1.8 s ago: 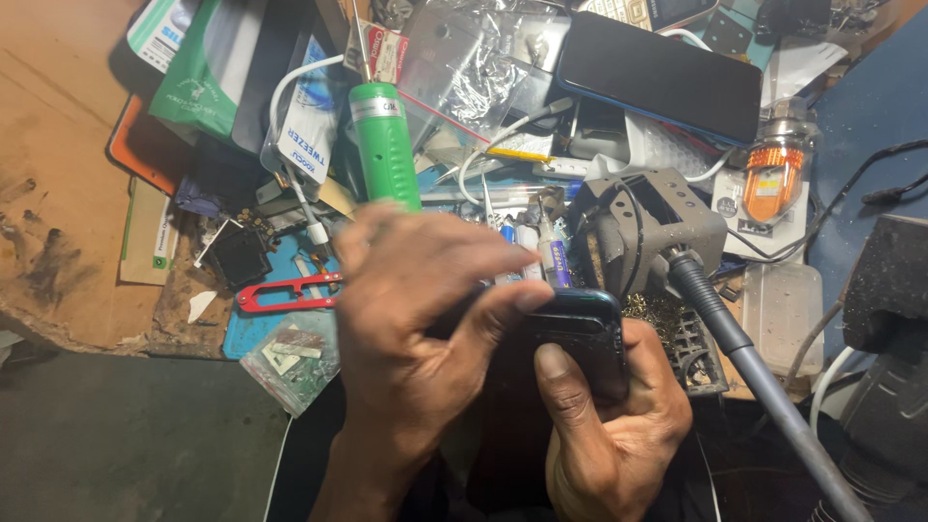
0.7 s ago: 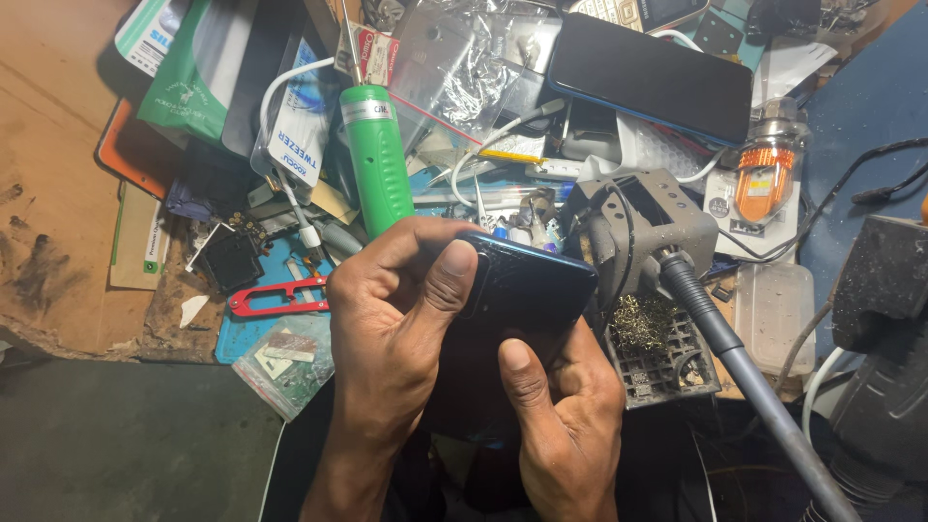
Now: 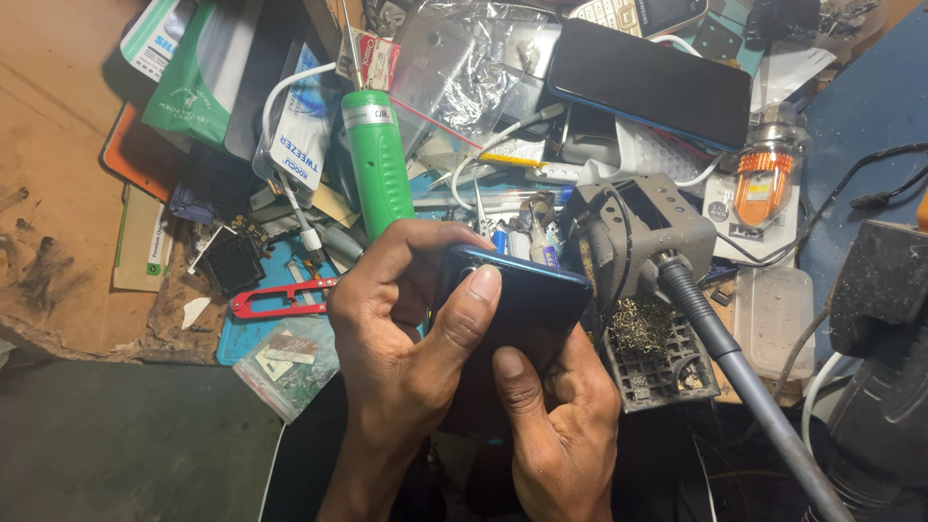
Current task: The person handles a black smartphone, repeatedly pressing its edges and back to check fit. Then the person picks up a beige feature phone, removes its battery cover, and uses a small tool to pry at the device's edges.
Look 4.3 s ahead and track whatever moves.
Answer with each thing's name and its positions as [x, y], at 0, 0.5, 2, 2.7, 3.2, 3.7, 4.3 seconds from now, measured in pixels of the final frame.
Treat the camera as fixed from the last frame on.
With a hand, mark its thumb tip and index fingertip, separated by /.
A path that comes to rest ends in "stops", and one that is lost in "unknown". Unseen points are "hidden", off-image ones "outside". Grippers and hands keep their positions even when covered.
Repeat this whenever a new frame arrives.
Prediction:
dark blue smartphone with cracked back: [496, 345] [499, 344] [469, 341] [471, 339] [476, 341] [479, 345] [455, 330]
left hand: [489, 276]/[482, 247] [489, 278]/[477, 253] [495, 251]/[485, 234] [522, 284]/[511, 241] [533, 285]/[506, 249] [542, 292]/[515, 255] [472, 251]/[454, 226]
right hand: [503, 349]/[506, 302] [504, 347]/[507, 300] [471, 358]/[499, 298] [480, 360]/[511, 297] [504, 346]/[488, 314] [509, 342]/[494, 321] [487, 351]/[483, 325]

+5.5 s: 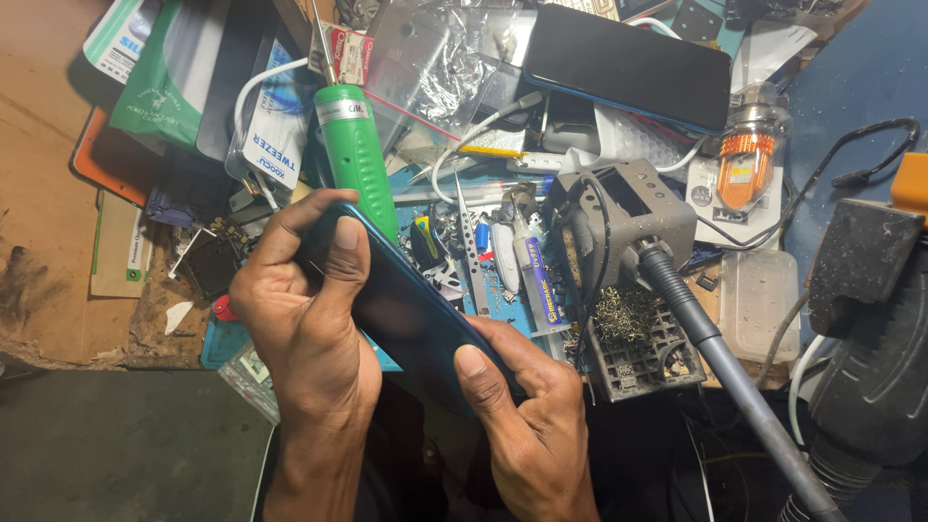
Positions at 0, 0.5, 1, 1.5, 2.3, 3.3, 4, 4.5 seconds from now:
dark blue smartphone with cracked back: [406, 309] [398, 309] [395, 306] [414, 322] [434, 328] [438, 333] [464, 351] [479, 347]
left hand: [359, 225]/[348, 205] [323, 217]/[317, 195] [321, 214]/[312, 193] [403, 222]/[378, 188] [422, 249]/[396, 216] [412, 236]/[403, 209] [462, 257]/[423, 211] [432, 258]/[408, 189]
right hand: [462, 349]/[445, 318] [460, 366]/[447, 319] [477, 348]/[453, 318] [439, 360]/[449, 314] [451, 358]/[456, 305] [463, 367]/[498, 284] [431, 377]/[480, 262] [448, 368]/[504, 257]

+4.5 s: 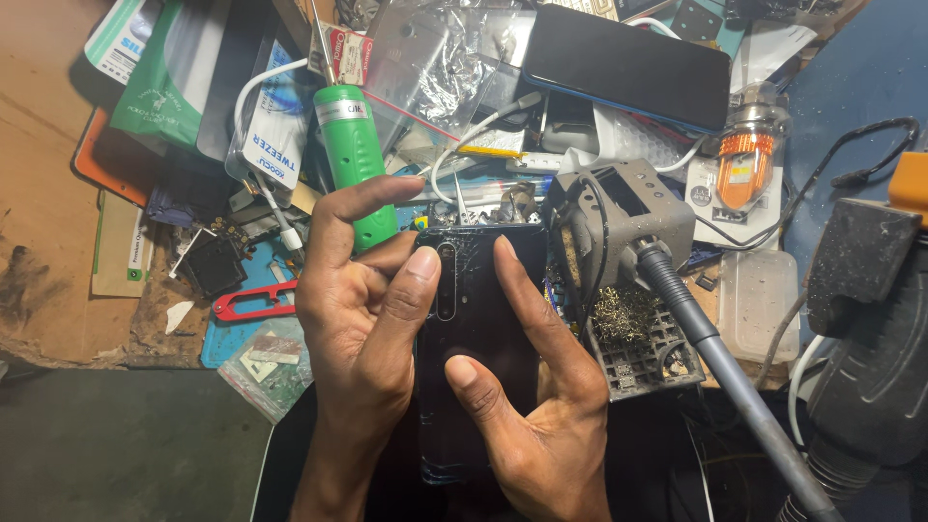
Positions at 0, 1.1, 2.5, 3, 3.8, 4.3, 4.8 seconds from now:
dark blue smartphone with cracked back: [478, 345] [466, 346] [459, 303] stops
left hand: [431, 255]/[407, 186] [386, 256]/[410, 233] [412, 231]/[422, 201] [401, 222]/[417, 192] [408, 232]/[423, 199] [404, 233]/[425, 201] [399, 228]/[420, 197]
right hand: [447, 366]/[504, 255] [434, 379]/[475, 261] [439, 317]/[477, 209] [445, 319]/[460, 223] [453, 317]/[494, 200] [452, 320]/[534, 188] [439, 315]/[523, 192]

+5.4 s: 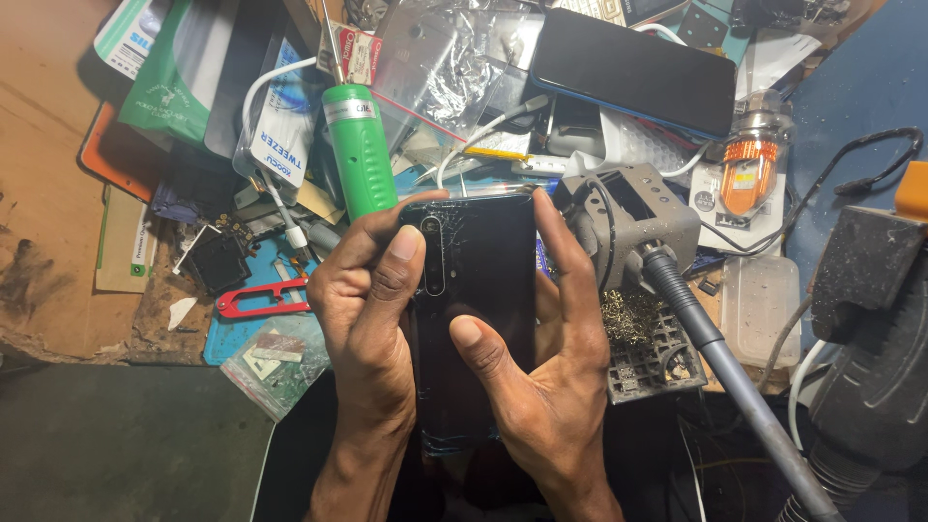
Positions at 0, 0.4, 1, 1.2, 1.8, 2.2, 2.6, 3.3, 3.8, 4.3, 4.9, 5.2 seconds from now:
dark blue smartphone with cracked back: [473, 310] [474, 315] [451, 311] [440, 305] [466, 292] [468, 291] [463, 292] [474, 292] [485, 281] [431, 249] [423, 242] [414, 237]
left hand: [412, 236]/[437, 207] [415, 239]/[438, 208] [384, 225]/[409, 194] [369, 205]/[393, 168] [421, 257]/[432, 223] [407, 261]/[425, 220] [412, 248]/[425, 232] [438, 264]/[438, 222] [467, 270]/[471, 240] [399, 236]/[401, 211] [389, 231]/[467, 204] [379, 225]/[451, 193]
right hand: [451, 319]/[538, 198] [450, 328]/[546, 205] [472, 313]/[527, 206] [458, 317]/[471, 251] [483, 306]/[497, 242] [486, 306]/[502, 245] [481, 309]/[499, 246] [489, 308]/[508, 246] [496, 301]/[520, 238] [458, 319]/[439, 273] [471, 311]/[440, 270] [426, 355]/[443, 268]

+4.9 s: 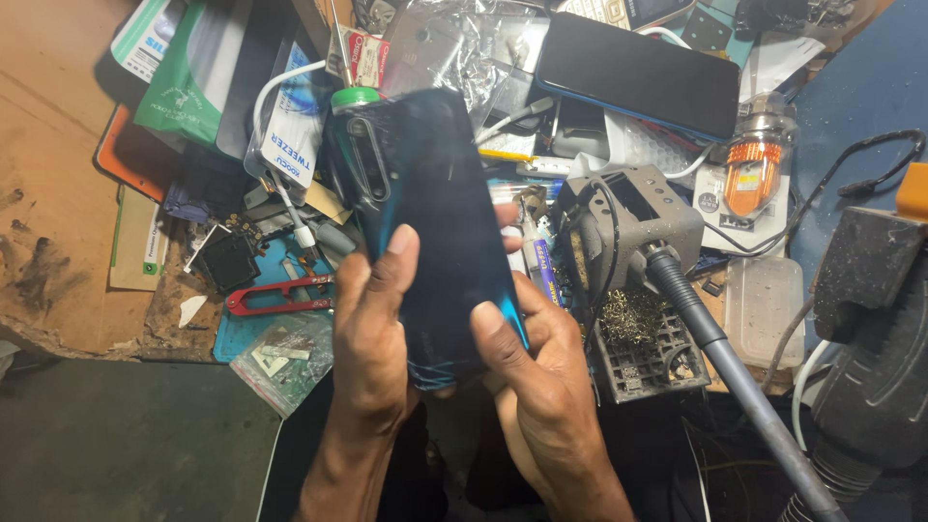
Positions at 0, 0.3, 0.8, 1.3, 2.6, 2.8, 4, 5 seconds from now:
dark blue smartphone with cracked back: [431, 242] [421, 237] [406, 228] [400, 230] [445, 248] [448, 250] [444, 292] [465, 290]
left hand: [398, 231]/[473, 204] [388, 225]/[457, 194] [371, 227]/[443, 195] [361, 223]/[431, 185] [417, 252]/[482, 213] [420, 255]/[484, 209] [400, 259]/[418, 167] [415, 241]/[395, 198]
right hand: [478, 309]/[447, 269] [433, 353]/[449, 268] [413, 375]/[460, 237] [448, 329]/[441, 253] [514, 286]/[485, 308] [519, 301]/[477, 301] [506, 294]/[477, 258] [507, 303]/[467, 282]

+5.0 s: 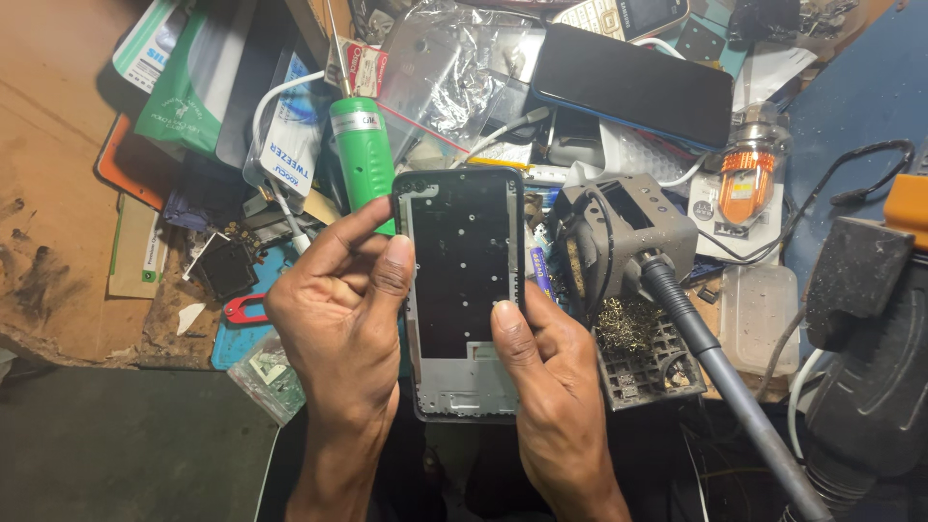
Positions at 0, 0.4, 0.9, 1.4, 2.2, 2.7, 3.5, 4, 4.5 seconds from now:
dark blue smartphone with cracked back: [461, 296] [435, 300] [357, 343] [406, 301] [411, 293] [413, 306] [415, 300] [435, 281] [443, 281]
left hand: [412, 247]/[392, 204] [373, 234]/[396, 222] [304, 260]/[354, 227] [250, 210]/[349, 173] [310, 216]/[335, 186] [400, 230]/[358, 204] [298, 203]/[343, 260] [348, 218]/[376, 280] [357, 232]/[375, 293]
right hand: [502, 309]/[463, 288] [472, 327]/[449, 304] [443, 353]/[428, 334] [460, 332]/[461, 305] [458, 324]/[454, 301] [452, 331]/[458, 319] [458, 329]/[457, 305] [484, 312]/[464, 301] [502, 310]/[474, 304]

